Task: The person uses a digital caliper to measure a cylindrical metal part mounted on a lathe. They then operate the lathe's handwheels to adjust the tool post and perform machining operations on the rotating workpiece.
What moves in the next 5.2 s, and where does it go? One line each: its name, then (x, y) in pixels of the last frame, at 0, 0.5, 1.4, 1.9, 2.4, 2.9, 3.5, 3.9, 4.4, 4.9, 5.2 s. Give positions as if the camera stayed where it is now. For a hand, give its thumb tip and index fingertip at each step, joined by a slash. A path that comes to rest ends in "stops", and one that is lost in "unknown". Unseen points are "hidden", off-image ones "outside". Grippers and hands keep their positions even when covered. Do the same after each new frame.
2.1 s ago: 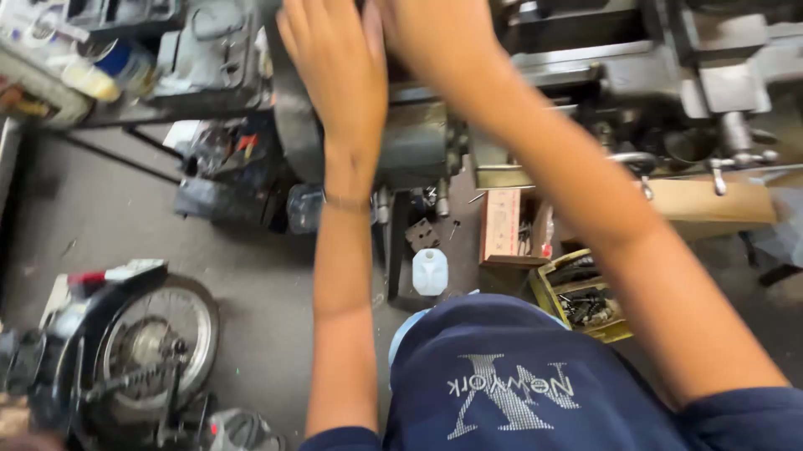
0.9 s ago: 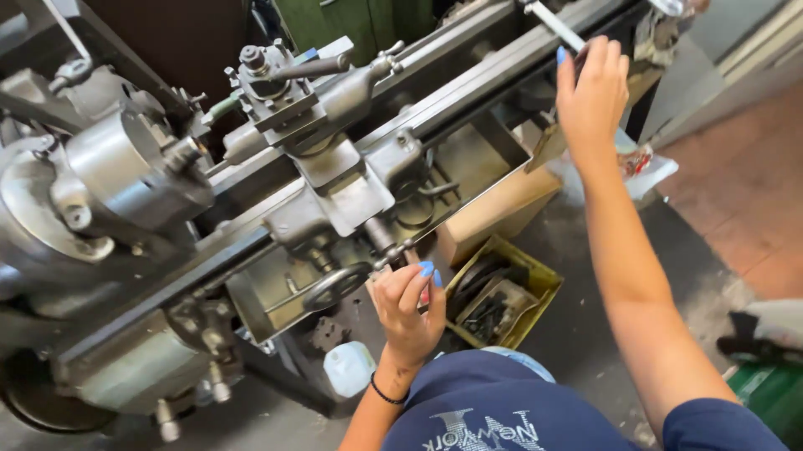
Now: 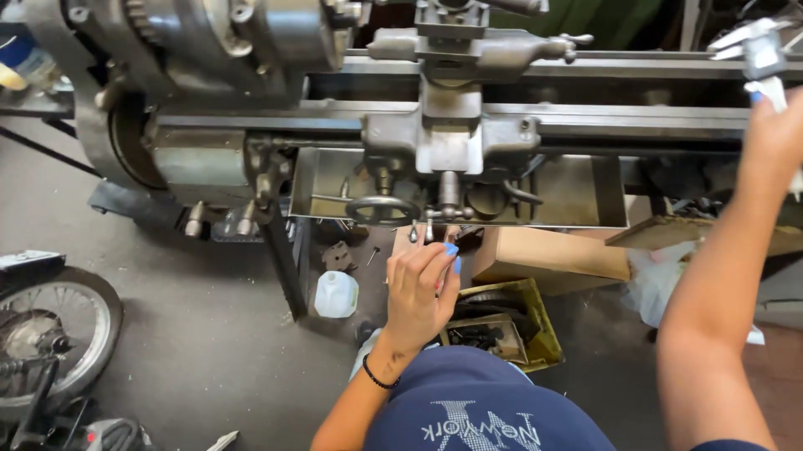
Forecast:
digital caliper: (764, 63) (577, 144) (368, 59) (382, 65) (395, 75) (376, 34) (370, 23) (367, 26) (363, 13) (362, 20) (377, 32)
left hand: (455, 265)/(449, 252) (364, 237)/(362, 211) (329, 185)/(352, 167) (341, 97)/(365, 73) (377, 82)/(391, 70) (353, 51)/(376, 40) (352, 42)/(371, 34) (352, 45)/(365, 41) (353, 39)/(365, 34) (360, 52)/(373, 49) (379, 68)/(396, 58)
right hand: (761, 94)/(773, 111) (563, 209)/(576, 204) (349, 96)/(366, 136) (374, 109)/(401, 135) (381, 120)/(403, 126) (376, 85)/(391, 91) (373, 67)/(389, 79) (374, 65)/(393, 89) (357, 44)/(374, 73) (360, 55)/(374, 64) (363, 67)/(379, 58)

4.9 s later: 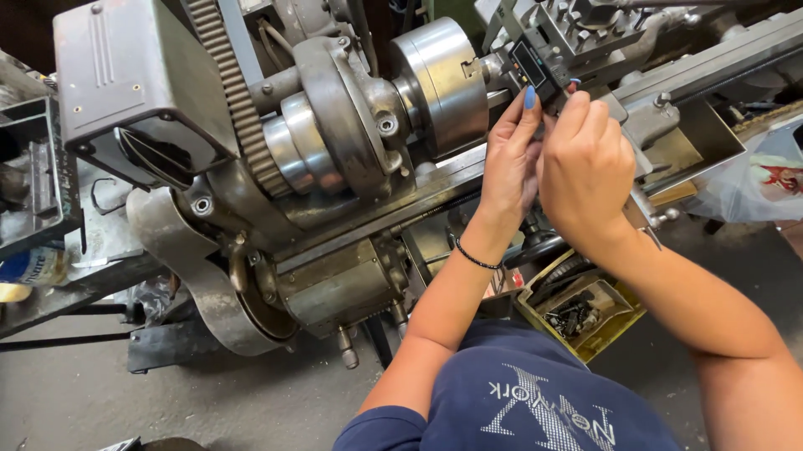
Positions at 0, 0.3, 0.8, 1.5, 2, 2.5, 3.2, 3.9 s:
left hand: (536, 100)/(546, 91) (529, 106)/(536, 89) (524, 107)/(533, 95) (523, 94)/(538, 79) (535, 94)/(533, 84) (536, 99)/(536, 84) (528, 96)/(535, 78) (526, 94)/(533, 77)
right hand: (559, 103)/(582, 106) (546, 113)/(582, 98) (555, 100)/(579, 100) (557, 88)/(575, 80) (575, 86)/(589, 81) (574, 93)/(588, 87) (544, 89)/(582, 117) (545, 98)/(583, 121)

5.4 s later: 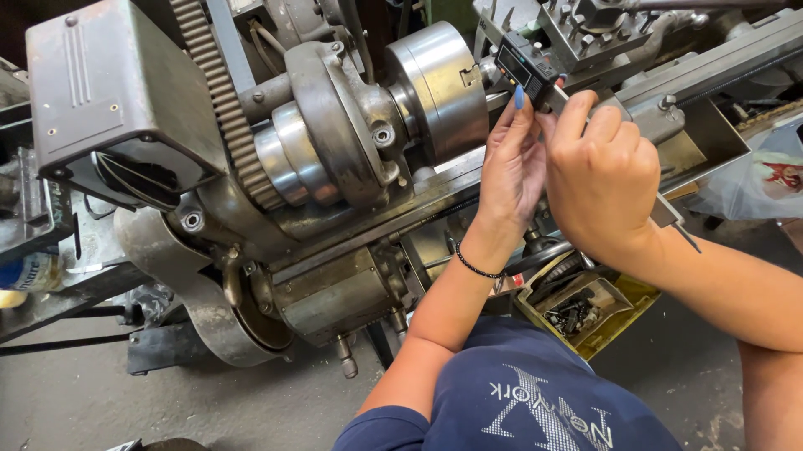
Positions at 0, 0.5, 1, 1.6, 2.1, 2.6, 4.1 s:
left hand: (528, 106)/(527, 91) (528, 106)/(529, 91) (527, 106)/(527, 92) (528, 105)/(530, 92) (506, 110)/(530, 112) (508, 111)/(533, 108) (509, 116)/(535, 106)
right hand: (544, 102)/(596, 102) (543, 105)/(593, 104) (542, 103)/(593, 106) (543, 103)/(595, 106) (578, 106)/(596, 109) (563, 99)/(595, 112) (552, 105)/(600, 117)

